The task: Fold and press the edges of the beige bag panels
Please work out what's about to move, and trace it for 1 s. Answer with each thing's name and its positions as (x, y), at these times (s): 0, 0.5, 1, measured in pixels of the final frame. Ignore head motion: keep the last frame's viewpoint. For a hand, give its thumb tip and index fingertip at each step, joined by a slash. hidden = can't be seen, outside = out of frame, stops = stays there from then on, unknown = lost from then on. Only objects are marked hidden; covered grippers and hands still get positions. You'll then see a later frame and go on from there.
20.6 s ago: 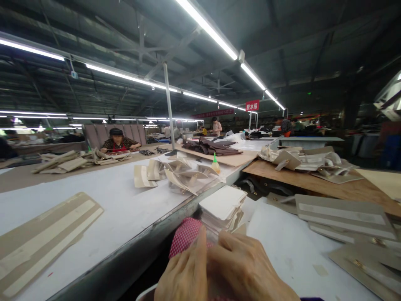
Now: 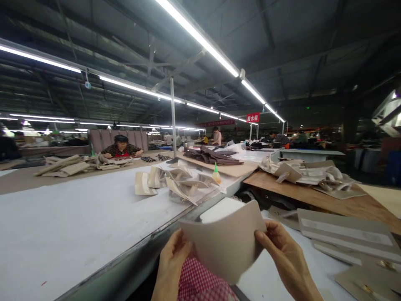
flat beige bag panel with white backing: (226, 242) (226, 266) (236, 258)
left hand: (191, 236)/(187, 226) (210, 245)/(210, 253) (184, 191)/(178, 191)
right hand: (258, 227)/(258, 222) (235, 253)/(237, 259) (243, 240)/(241, 248)

